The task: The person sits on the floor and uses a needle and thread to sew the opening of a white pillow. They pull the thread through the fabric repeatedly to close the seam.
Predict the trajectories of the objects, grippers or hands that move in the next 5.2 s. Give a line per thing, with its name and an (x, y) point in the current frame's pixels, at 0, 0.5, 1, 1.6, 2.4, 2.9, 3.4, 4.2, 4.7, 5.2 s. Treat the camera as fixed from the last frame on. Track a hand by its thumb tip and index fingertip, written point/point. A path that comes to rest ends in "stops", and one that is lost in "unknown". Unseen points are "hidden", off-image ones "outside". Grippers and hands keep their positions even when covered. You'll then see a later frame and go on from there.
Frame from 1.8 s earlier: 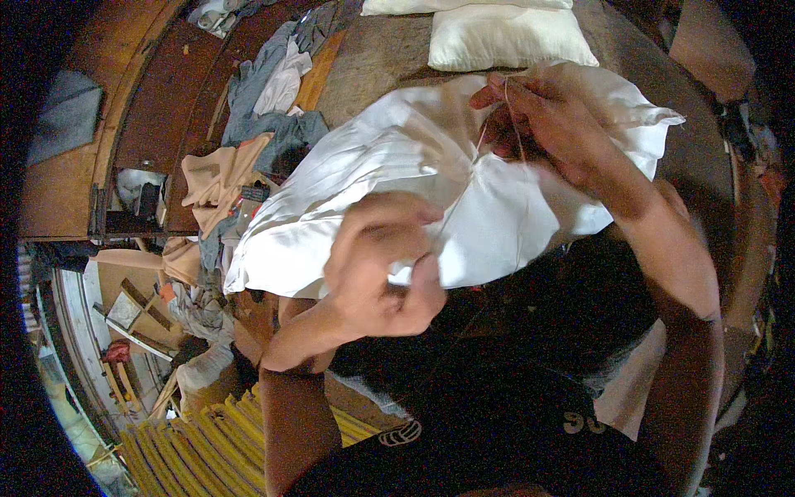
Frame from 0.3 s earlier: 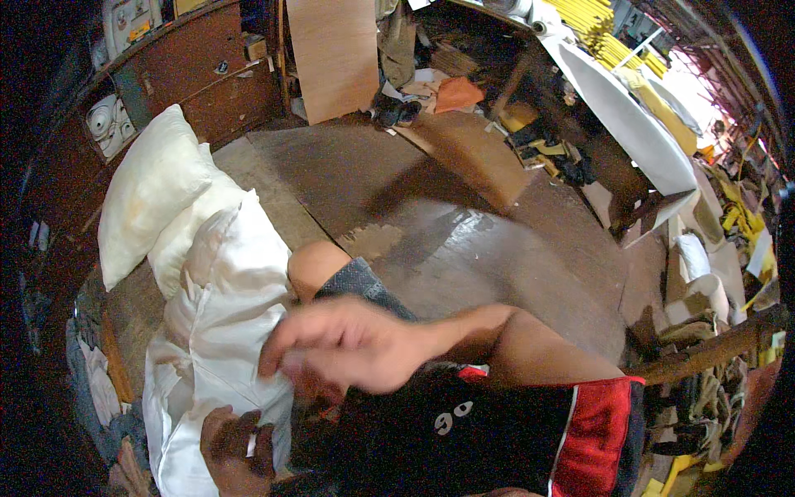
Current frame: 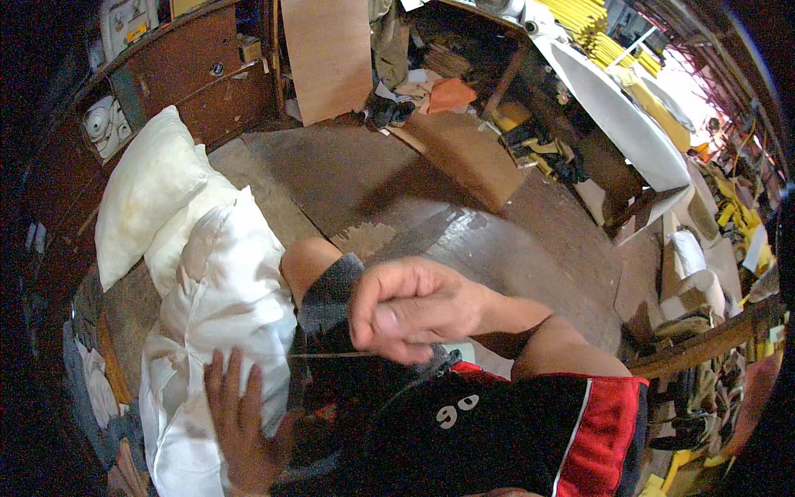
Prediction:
white satin pillow: (221, 335) (219, 371) (225, 370) stops
curved needle with thread: (348, 354) (447, 203) (353, 309) (312, 410) (345, 369) (333, 360) (324, 371) (311, 427) outside (413, 470)
left hand: (282, 404)/(255, 368) (241, 448)/(234, 438) outside/(349, 495) outside (307, 360)/(300, 356) (286, 402)/(290, 393) (302, 459)/(308, 450) (352, 471)/(329, 471) outside (442, 483)/(433, 470)
right hand: (377, 323)/(358, 341) (460, 140)/(449, 134) (380, 242)/(370, 244) (324, 393)/(319, 399) (355, 374)/(349, 377) (325, 336)/(306, 334) (338, 369)/(323, 372) (311, 418)/(307, 421) (331, 397)/(301, 372) (413, 227)/(418, 275)

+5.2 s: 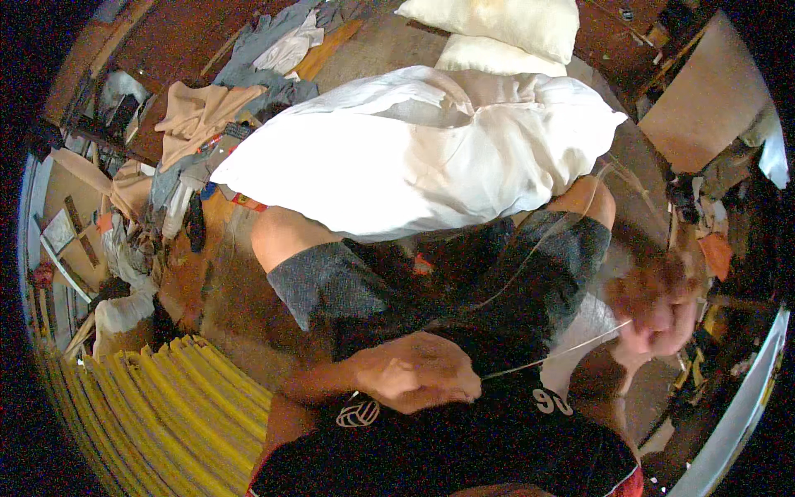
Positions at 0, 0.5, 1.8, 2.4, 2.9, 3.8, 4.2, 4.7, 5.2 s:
white satin pillow: (420, 155) (420, 155) (420, 155) (420, 155) (428, 164) (433, 168) stops
curved needle with thread: (487, 378) (335, 353) (511, 279) (494, 211) (493, 81) (519, 58) stops
left hand: (459, 406)/(469, 393) (320, 320)/(323, 315) (481, 291)/(487, 279) (466, 213)/(464, 196) (403, 129)/(399, 96) (453, 138)/(463, 125) (462, 150)/(472, 140) stops
right hand: (699, 281)/(677, 301) (763, 316)/(766, 289) (666, 264)/(665, 249) (528, 197)/(515, 200) (512, 96)/(498, 81) (535, 75)/(525, 60) stops

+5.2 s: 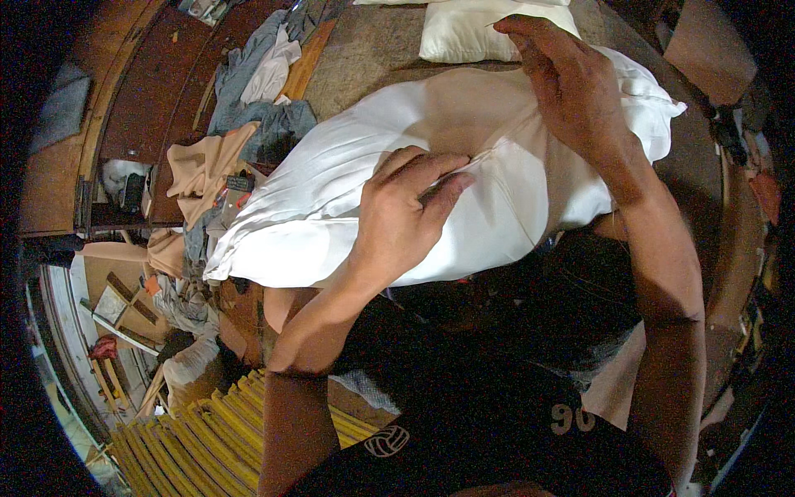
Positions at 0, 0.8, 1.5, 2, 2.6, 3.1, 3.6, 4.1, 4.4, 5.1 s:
curved needle with thread: (493, 26) (495, 24) (494, 26) (493, 29) (492, 29) (491, 29) (524, 54) (497, 143) (515, 129) (509, 112)
right hand: (520, 42)/(503, 26) (524, 44)/(506, 26) (531, 49)/(513, 28) (525, 48)/(507, 30) (525, 50)/(511, 30) (520, 48)/(503, 31) (549, 75)/(536, 54) (527, 152)/(512, 139) (536, 136)/(526, 120) (517, 110)/(501, 102)

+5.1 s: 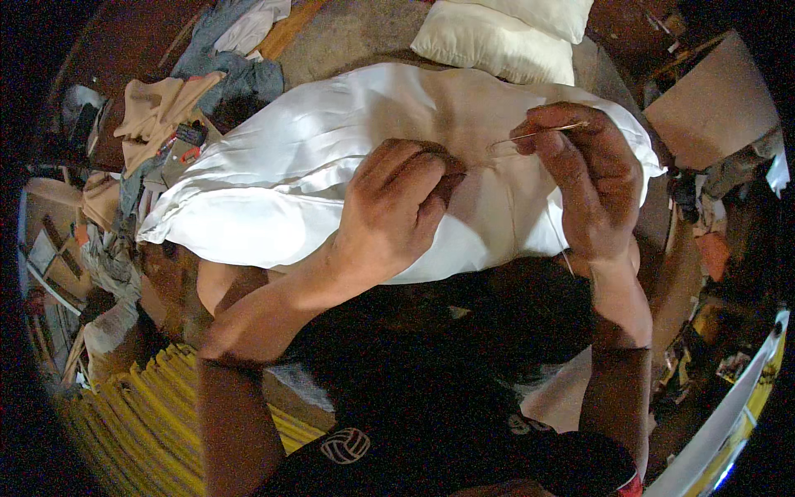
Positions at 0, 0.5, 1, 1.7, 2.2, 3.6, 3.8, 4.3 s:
white satin pillow: (416, 174) (402, 174) (412, 172) (403, 174) (399, 176) (423, 172) stops
curved needle with thread: (534, 133) (504, 136) (504, 136) (499, 141) (488, 144) (484, 149) stops
left hand: (436, 187)/(442, 173) (446, 178)/(443, 165) (445, 180)/(447, 167) (449, 177)/(450, 164) (447, 178)/(448, 167) (429, 183)/(437, 173) stops
right hand: (544, 135)/(528, 121) (523, 130)/(506, 129) (518, 132)/(502, 132) (512, 125)/(500, 132) (500, 135)/(488, 143) (508, 138)/(493, 139) (507, 139)/(493, 138) (504, 142)/(486, 141)

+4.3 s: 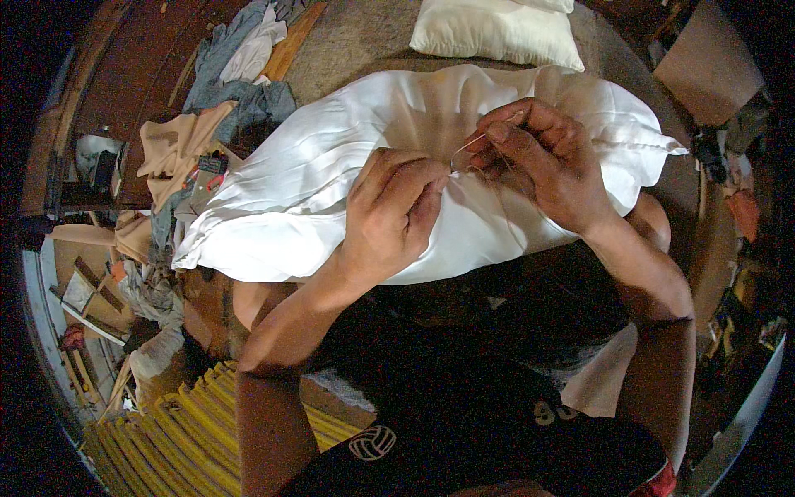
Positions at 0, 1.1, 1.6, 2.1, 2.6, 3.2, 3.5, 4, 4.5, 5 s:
white satin pillow: (431, 174) (425, 173) (421, 174) (419, 173) (418, 173) (404, 172) (411, 173) (417, 180) (411, 189) (395, 191)
curved needle with thread: (478, 138) (485, 135) (475, 148) (452, 195) (454, 188) (427, 234) (411, 303) (662, 333) (652, 287) (635, 330)
left hand: (433, 179)/(439, 171) (438, 174)/(442, 162) (438, 174)/(442, 163) (442, 178)/(442, 167) (422, 176)/(430, 160) (433, 159)/(433, 150) (444, 148)/(438, 139) (455, 149)/(451, 143) (432, 149)/(429, 143) (440, 152)/(437, 143)
right hand: (500, 128)/(483, 130) (494, 125)/(482, 136) (487, 136)/(474, 145) (470, 149)/(455, 153) (504, 178)/(474, 154) (460, 259)/(434, 251) (457, 343)/(437, 345) (677, 335)/(682, 326) (651, 298)/(655, 288) (634, 335)/(630, 338)

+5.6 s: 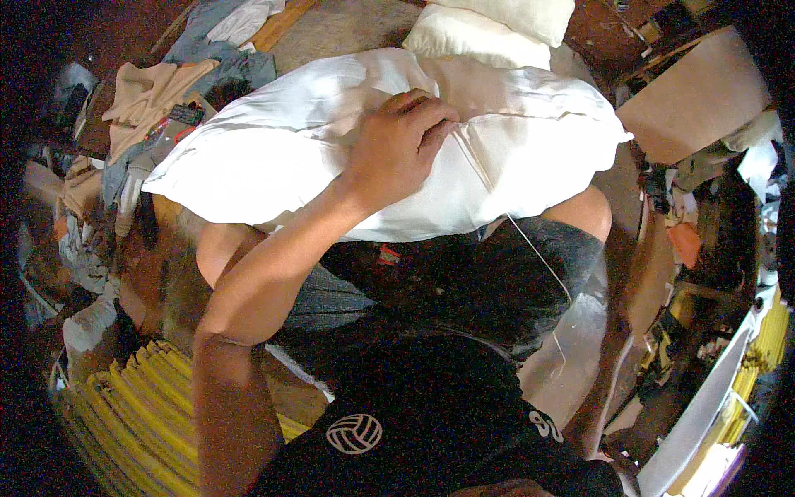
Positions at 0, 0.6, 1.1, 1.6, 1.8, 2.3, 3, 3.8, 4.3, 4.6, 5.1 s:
white satin pillow: (397, 147) (401, 140) (403, 135) (421, 137) (419, 137) (421, 135) (425, 136) stops
curved needle with thread: (615, 304) (476, 77) (483, 105) (487, 105) (482, 105) (492, 103) (483, 100) (481, 109) (475, 115) (478, 107) (458, 109)
left hand: (448, 125)/(446, 118) (434, 135)/(434, 119) (419, 134)/(429, 117) (428, 140)/(429, 126) (419, 138)/(423, 125) (418, 138)/(434, 121) (412, 133)/(423, 121) (420, 135)/(428, 124) (421, 136)/(431, 125) (422, 134)/(431, 124) (421, 129)/(429, 116)
right hand: (611, 319)/(609, 314) (499, 75)/(477, 71) (509, 93)/(495, 89) (502, 97)/(490, 96) (497, 99)/(486, 96) (492, 104)/(482, 101) (497, 100)/(486, 98) (489, 106)/(477, 106) (482, 111)/(473, 112) (476, 109)/(465, 114) (468, 107)/(456, 110)

